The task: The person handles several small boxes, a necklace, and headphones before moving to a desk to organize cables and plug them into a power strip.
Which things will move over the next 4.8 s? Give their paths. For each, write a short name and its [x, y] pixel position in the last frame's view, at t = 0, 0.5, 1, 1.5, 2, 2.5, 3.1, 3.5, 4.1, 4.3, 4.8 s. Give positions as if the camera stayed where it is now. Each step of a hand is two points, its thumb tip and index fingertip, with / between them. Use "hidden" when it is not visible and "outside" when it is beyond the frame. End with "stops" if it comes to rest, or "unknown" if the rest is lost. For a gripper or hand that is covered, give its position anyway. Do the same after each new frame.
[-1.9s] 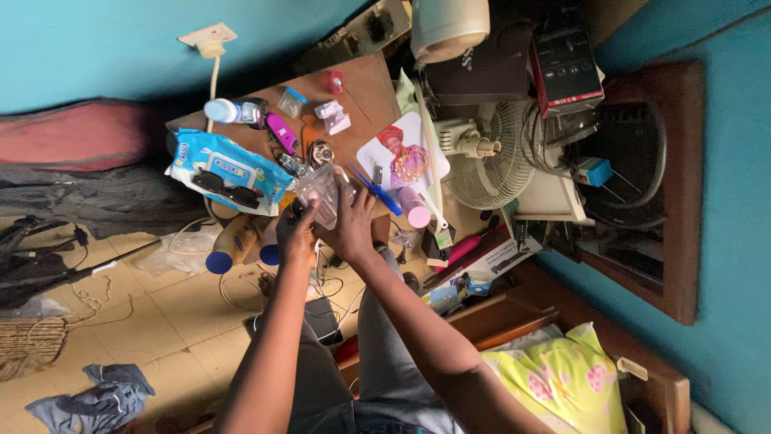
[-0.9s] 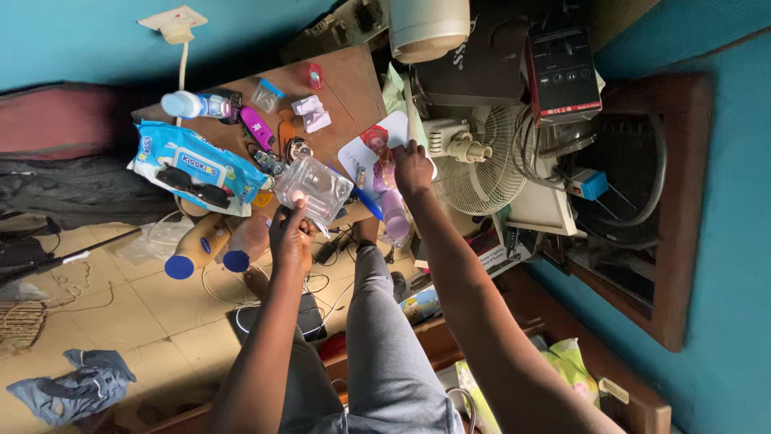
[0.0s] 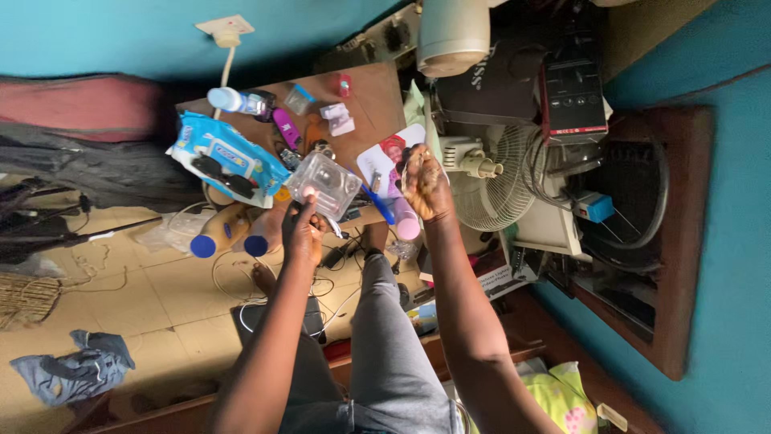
clear plastic pouch: [325, 186] [310, 196] [206, 243] [60, 302] [42, 331] [89, 333] [86, 363] [161, 342] [236, 289] [276, 226] [239, 163]
small clear bottle with pink cap: [331, 224] [283, 253] [208, 298] [73, 380] outside outside hidden hidden [230, 297] [265, 233] [232, 167]
bunch of beaded bracelets: [420, 178] [320, 248] [206, 335] [132, 428] outside outside hidden hidden [276, 307] [296, 266] [259, 189]
left hand: [311, 197]/[307, 196] [302, 214]/[299, 211] [205, 275]/[211, 250] [24, 330]/[42, 312] [4, 366]/[27, 339] [61, 361]/[76, 335] [114, 351]/[128, 326] [150, 339]/[161, 321] [197, 309]/[203, 295] [165, 294]/[176, 282] [152, 256]/[163, 243]
right hand: [420, 157]/[417, 149] [333, 228]/[303, 201] [231, 284]/[208, 265] [124, 338]/[132, 315] outside/[57, 430] [95, 433]/outside [111, 407]/[80, 404] [188, 352]/[167, 333] [289, 286]/[286, 258] [307, 243]/[302, 226] [265, 174]/[276, 164]

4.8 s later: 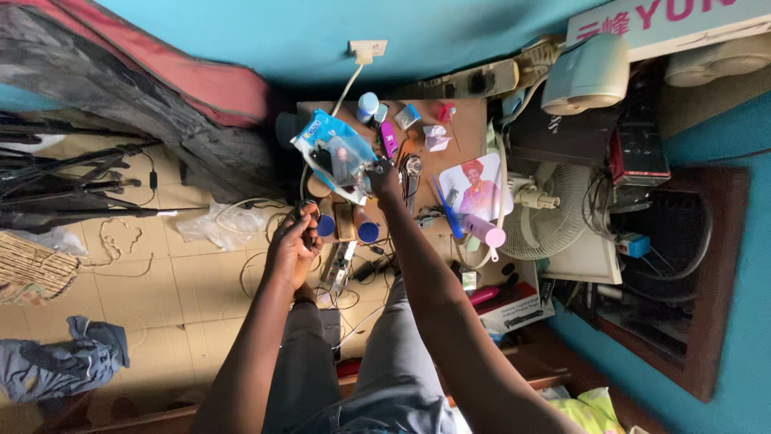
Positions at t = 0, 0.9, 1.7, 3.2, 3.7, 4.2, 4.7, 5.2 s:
bunch of beaded bracelets: [365, 183] [377, 191] [417, 215] [403, 206] [401, 206] [398, 197] [368, 198] [289, 260]
blue tail comb: [451, 218] [451, 218] [451, 218] [458, 198] [457, 188] stops
bunch of small metal grooming tools: [428, 217] [428, 217] [428, 217] [432, 202] [446, 240] [526, 222] [466, 241] [351, 348]
left hand: [305, 218]/[310, 210] [370, 208]/[356, 202] [415, 218]/[403, 209] [400, 210]/[390, 202] [398, 208]/[391, 196] [401, 201]/[393, 186] [365, 201]/[359, 182] [280, 261]/[295, 241]
right hand: [364, 173]/[373, 166] [390, 197]/[397, 179] [434, 233]/[435, 233] [431, 200]/[425, 205] [435, 245]/[441, 243] [550, 203]/[529, 195] [492, 224]/[475, 206] [374, 356]/[385, 323]

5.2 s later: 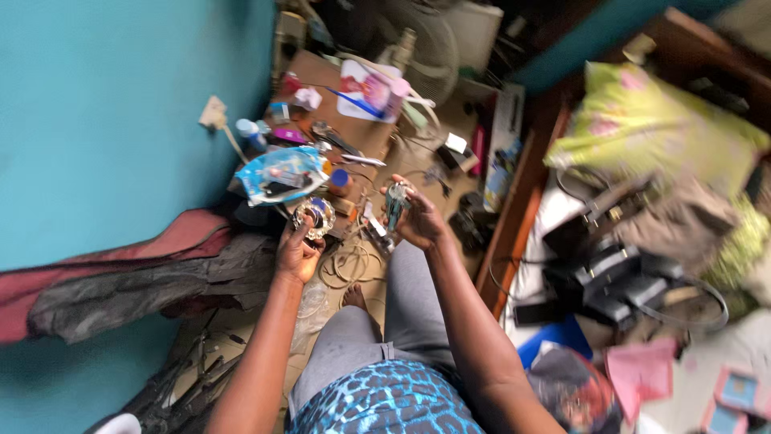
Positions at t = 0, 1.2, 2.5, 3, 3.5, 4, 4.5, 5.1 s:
bunch of beaded bracelets: [313, 218] [364, 258] [374, 221] [382, 218] [390, 215] [394, 218] [387, 218] [383, 218]
bunch of small metal grooming tools: [395, 205] [408, 257] [377, 185] [387, 186] [397, 184] [369, 197] hidden hidden
left hand: [307, 221]/[304, 210] [362, 258]/[360, 255] [374, 222]/[371, 215] [381, 219]/[379, 213] [389, 216]/[387, 211] [388, 219]/[388, 212] [383, 219]/[383, 211] [380, 217]/[379, 211]
right hand: [410, 192]/[396, 177] [403, 248]/[403, 239] [370, 182]/[371, 188] [377, 188]/[378, 190] [390, 184]/[389, 184] [375, 194]/[371, 190] [360, 190]/[357, 187] [367, 186]/[364, 185]

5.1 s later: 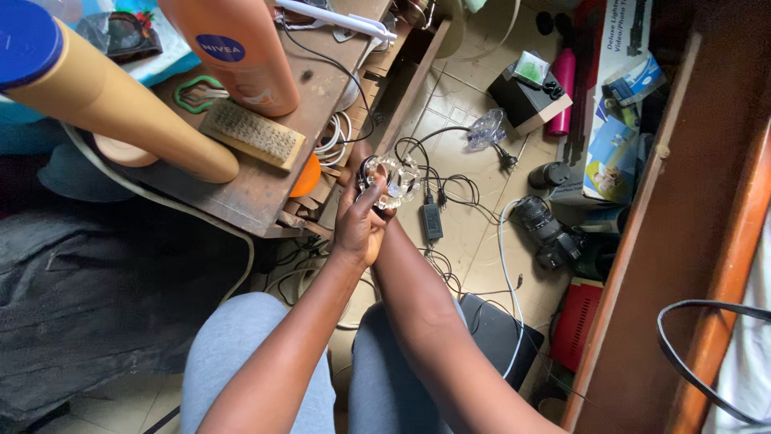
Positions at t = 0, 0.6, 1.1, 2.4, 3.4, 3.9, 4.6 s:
bunch of beaded bracelets: [389, 182] [391, 150] [386, 149] [365, 149] [357, 145] [396, 173] [327, 287]
white pen: [337, 19] [337, 19] [337, 19] outside outside outside outside
wooden drawer: [390, 121] [395, 120] [388, 95] [375, 77] hidden hidden hidden
left hand: [381, 178]/[379, 166] [384, 145]/[380, 136] [374, 145]/[377, 142] [359, 145]/[356, 138] [354, 140]/[355, 135] [391, 171]/[395, 158] [290, 309]/[342, 280]
right hand: [360, 129]/[355, 129] [404, 149]/[397, 143] [386, 152]/[372, 151] [389, 4]/[402, 13] [322, 39]/[315, 12] [415, 130]/[394, 133] [382, 195]/[357, 216]

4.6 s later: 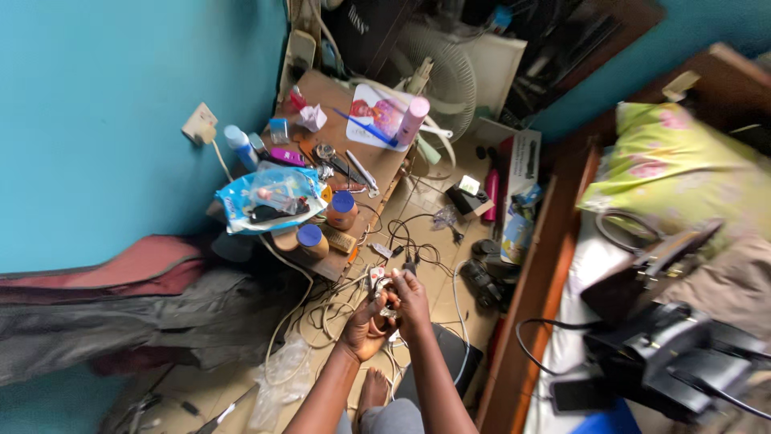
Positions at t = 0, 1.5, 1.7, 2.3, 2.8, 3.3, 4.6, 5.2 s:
bunch of beaded bracelets: [383, 295] [396, 157] [401, 154] [385, 172] [401, 167] [422, 167] [409, 333] [405, 296]
blue tail comb: [377, 133] [377, 133] [377, 133] [377, 133] [377, 133] [365, 115] hidden hidden
pink spray can: [411, 123] [411, 123] [414, 119] [377, 153] [376, 165] stops
plastic hand fan with printed portrait: [379, 118] [379, 118] [379, 118] [379, 118] [382, 120] [376, 112] [432, 266] [402, 284]
left hand: [380, 297]/[387, 293] [398, 154]/[393, 156] [403, 151]/[399, 154] [385, 169]/[381, 172] [405, 166]/[398, 171] [426, 165]/[424, 166] [403, 318]/[399, 317] [401, 320]/[400, 320]
right hand: [396, 272]/[388, 277] [430, 159]/[442, 118] [422, 131]/[414, 97] [385, 147]/[370, 126] [423, 148]/[410, 128] [428, 117]/[422, 116] [448, 322]/[446, 315] [421, 328]/[412, 331]

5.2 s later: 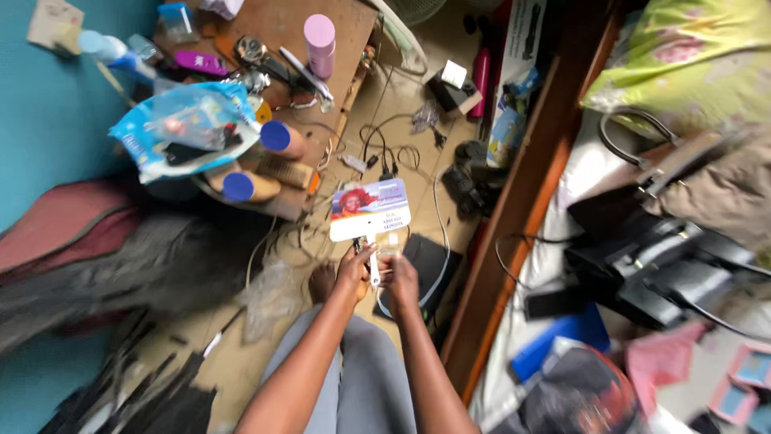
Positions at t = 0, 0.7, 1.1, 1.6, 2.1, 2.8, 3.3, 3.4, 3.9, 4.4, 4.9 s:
bunch of beaded bracelets: [372, 229] [370, 187] [370, 184] [372, 185] [361, 180] [339, 179] [356, 171] [361, 170] [390, 163] stops
plastic hand fan with printed portrait: [370, 210] [360, 143] [362, 142] [365, 150] [359, 130] [343, 107] stops
wooden drawer: hidden [341, 170] [351, 152] [358, 119] [358, 138] stops
black box with tan side: [454, 89] [454, 89] [454, 89] [454, 89] [454, 89] [454, 89] [454, 89] [454, 89] [454, 89] [448, 87] [435, 112]
small green and white box: [454, 74] [454, 74] [454, 74] [454, 74] [454, 74] [454, 74] [454, 74] [454, 74] [454, 74] [448, 73] [441, 103]
left hand: [371, 250]/[371, 249] [366, 185]/[364, 184] [364, 181]/[363, 181] [369, 184]/[369, 178] [364, 172]/[364, 168] [339, 172]/[338, 173] [356, 167]/[356, 167] [361, 168]/[362, 167] [387, 159]/[388, 161] stops
right hand: [394, 258]/[384, 261] [355, 162]/[352, 160] [362, 146]/[359, 143] [393, 133]/[389, 124] [371, 140]/[386, 120] [335, 113]/[329, 105] [364, 143]/[360, 137] [365, 143]/[361, 137] [434, 126]/[455, 119] [446, 107]/[484, 87] [429, 137]/[464, 123]

